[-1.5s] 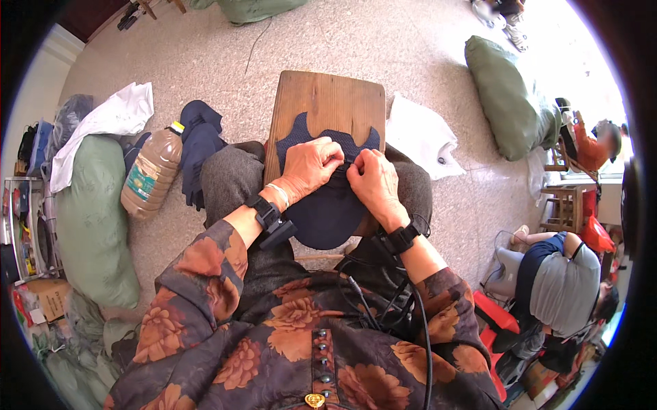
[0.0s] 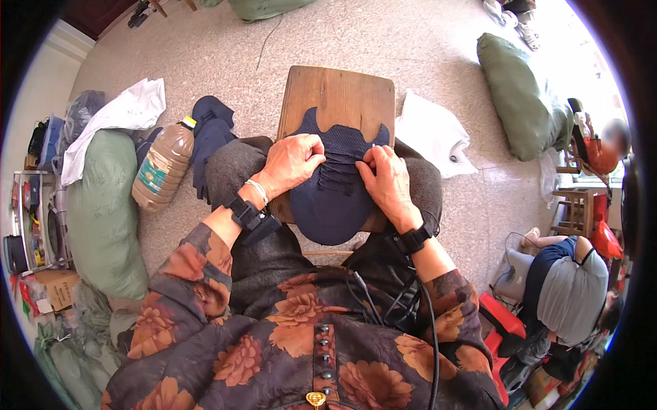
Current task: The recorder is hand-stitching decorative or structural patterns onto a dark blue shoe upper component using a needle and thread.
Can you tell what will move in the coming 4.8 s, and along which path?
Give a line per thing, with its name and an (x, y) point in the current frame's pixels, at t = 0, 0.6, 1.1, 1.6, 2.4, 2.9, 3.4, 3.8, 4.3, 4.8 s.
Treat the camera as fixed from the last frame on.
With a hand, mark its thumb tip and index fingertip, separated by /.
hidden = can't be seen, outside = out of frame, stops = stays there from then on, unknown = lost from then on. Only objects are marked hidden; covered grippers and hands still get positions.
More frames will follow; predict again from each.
small metal needle: hidden hidden hidden (375, 153) (338, 148) (351, 145) (362, 163) (357, 166) (387, 151) (379, 152)
left hand: (323, 158)/(318, 154) (326, 165)/(321, 150) (338, 165)/(329, 155) (338, 151)/(335, 146) (319, 164)/(316, 156) (320, 163)/(318, 152) (325, 167)/(314, 159) (323, 175)/(315, 163) (320, 161)/(312, 155) (338, 156)/(333, 152)
right hand: (359, 165)/(369, 160) (369, 153)/(373, 152) (360, 173)/(364, 162) (368, 166)/(367, 163) (334, 168)/(337, 164) (344, 167)/(346, 163) (358, 184)/(361, 179) (359, 185)/(360, 181) (381, 168)/(375, 166) (364, 167)/(368, 165)

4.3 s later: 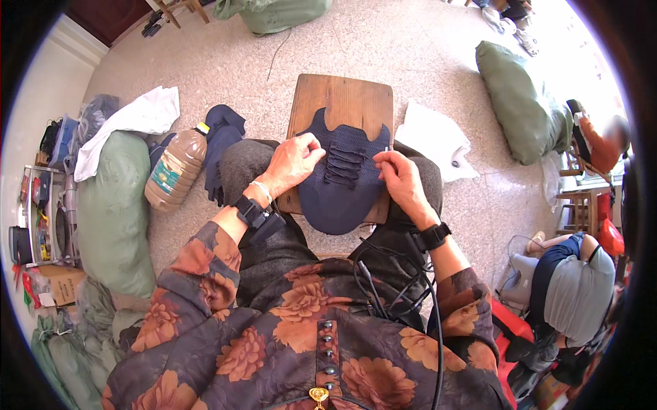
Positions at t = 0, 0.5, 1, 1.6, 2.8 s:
dark blue laced shoe upper: (340, 176) (340, 179) (340, 180) (342, 167) (333, 153)
small metal needle: (386, 150) (379, 151) (372, 152) hidden hidden
left hand: (325, 159)/(318, 154) (341, 156)/(336, 152) (329, 153)/(324, 148) (326, 179)/(337, 192) (316, 127)/(311, 122)
right hand: (381, 165)/(376, 163) (365, 165)/(369, 163) (371, 161)/(370, 160) (334, 203)/(339, 198) (400, 156)/(397, 139)

